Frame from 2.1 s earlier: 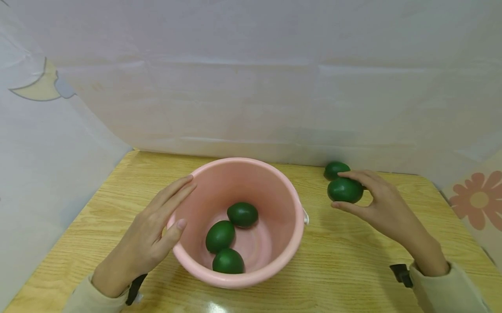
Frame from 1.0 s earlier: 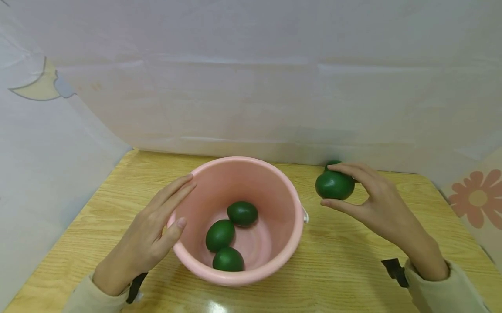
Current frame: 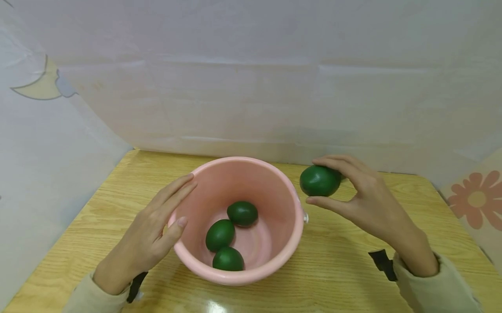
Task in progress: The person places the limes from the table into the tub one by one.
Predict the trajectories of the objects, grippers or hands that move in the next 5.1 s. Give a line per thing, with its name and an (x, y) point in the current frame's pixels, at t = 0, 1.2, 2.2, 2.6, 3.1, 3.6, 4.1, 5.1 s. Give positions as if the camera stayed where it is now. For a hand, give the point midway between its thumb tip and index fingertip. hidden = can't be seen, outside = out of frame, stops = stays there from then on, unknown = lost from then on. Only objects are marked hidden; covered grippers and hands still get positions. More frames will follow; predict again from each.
green lime: (320, 181) (291, 187) (261, 201) (257, 207) (254, 213) (252, 219) (253, 223) (262, 246)
right hand: (317, 185) (288, 193) (256, 209) (252, 214) (251, 221) (252, 226) (253, 228) (246, 227)

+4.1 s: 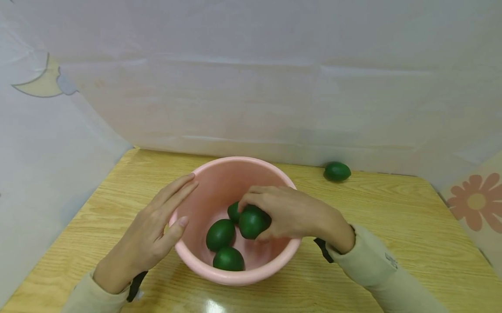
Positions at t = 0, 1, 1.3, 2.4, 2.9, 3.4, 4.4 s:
green lime: (254, 223) (263, 245) stops
right hand: (254, 228) (247, 227) (245, 224) (257, 207) (269, 202) (285, 194) (308, 182)

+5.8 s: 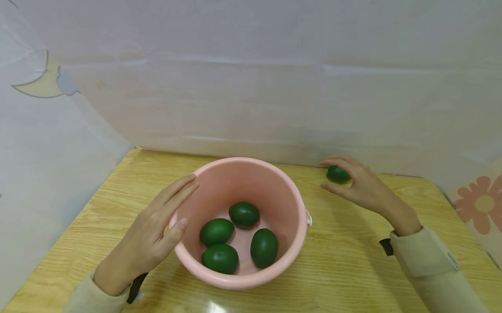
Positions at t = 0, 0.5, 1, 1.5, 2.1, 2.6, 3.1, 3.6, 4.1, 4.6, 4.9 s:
right hand: (326, 177) (330, 176) (332, 173) (336, 171) (339, 170) (341, 170) (339, 173) (338, 178) stops

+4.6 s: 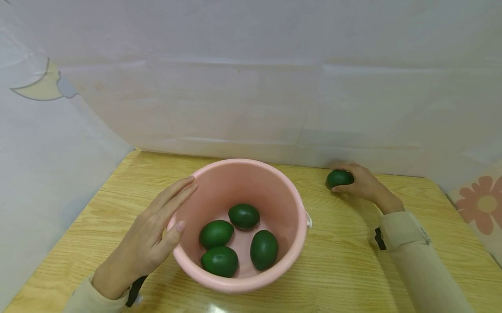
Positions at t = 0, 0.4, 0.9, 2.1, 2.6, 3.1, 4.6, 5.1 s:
green lime: (340, 179) (341, 178) (342, 178) (338, 182) (336, 182) (331, 181) (313, 183) (289, 193)
right hand: (338, 180) (339, 179) (340, 178) (335, 184) (333, 184) (330, 184) (310, 189) (288, 200)

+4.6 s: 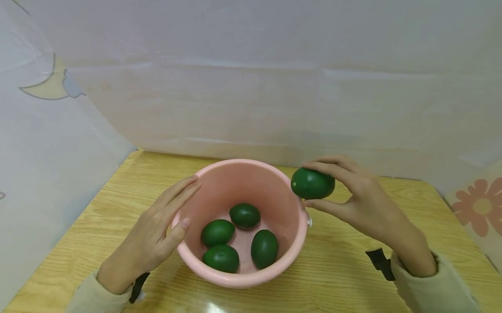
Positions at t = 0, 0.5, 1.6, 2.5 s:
green lime: (313, 183) (290, 193) (254, 209) (245, 220)
right hand: (310, 189) (289, 200) (249, 217) (240, 227)

